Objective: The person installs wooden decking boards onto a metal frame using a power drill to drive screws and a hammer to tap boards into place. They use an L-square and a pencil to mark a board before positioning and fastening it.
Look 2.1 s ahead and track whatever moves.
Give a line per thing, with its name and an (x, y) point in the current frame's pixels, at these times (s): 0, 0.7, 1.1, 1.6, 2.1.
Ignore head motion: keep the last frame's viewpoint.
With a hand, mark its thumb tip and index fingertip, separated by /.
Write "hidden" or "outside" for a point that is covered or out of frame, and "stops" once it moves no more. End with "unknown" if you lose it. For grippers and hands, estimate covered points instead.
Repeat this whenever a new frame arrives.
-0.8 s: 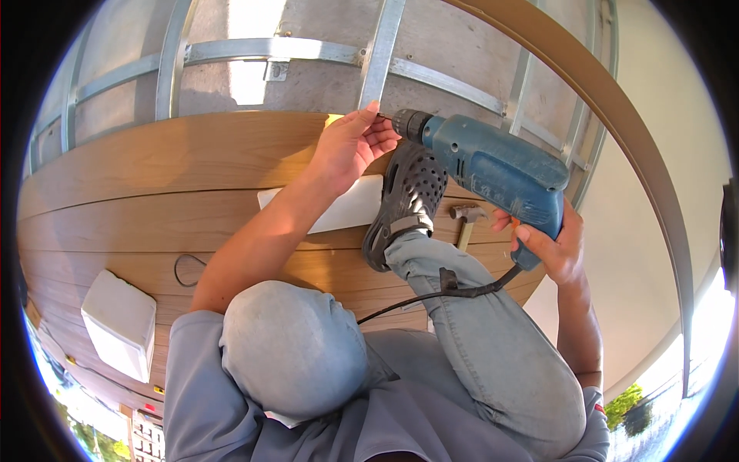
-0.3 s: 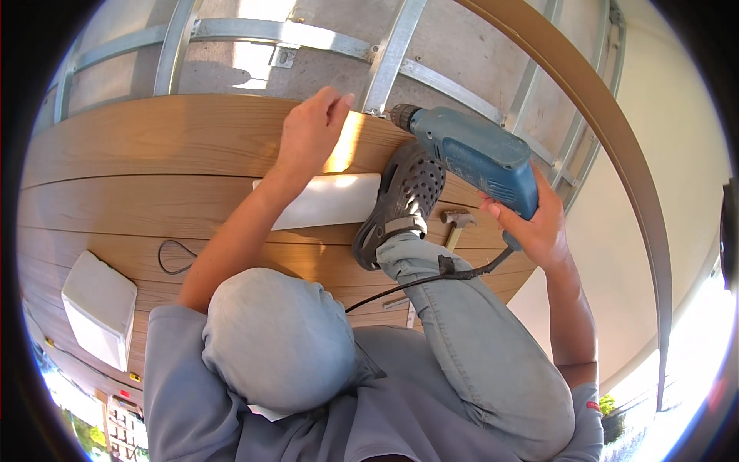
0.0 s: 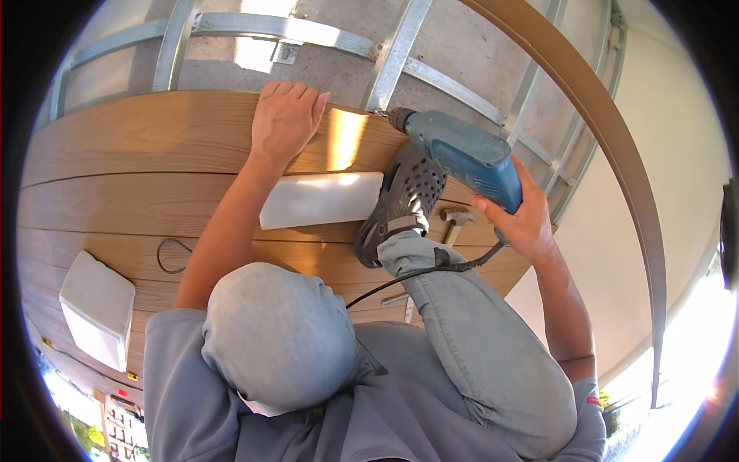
blue corded power drill: (462, 154) (448, 147) (445, 144) stops
right hand: (480, 201)/(499, 153) (478, 194)/(483, 133) (484, 195)/(483, 133) (489, 193)/(481, 125) (492, 189)/(481, 120)

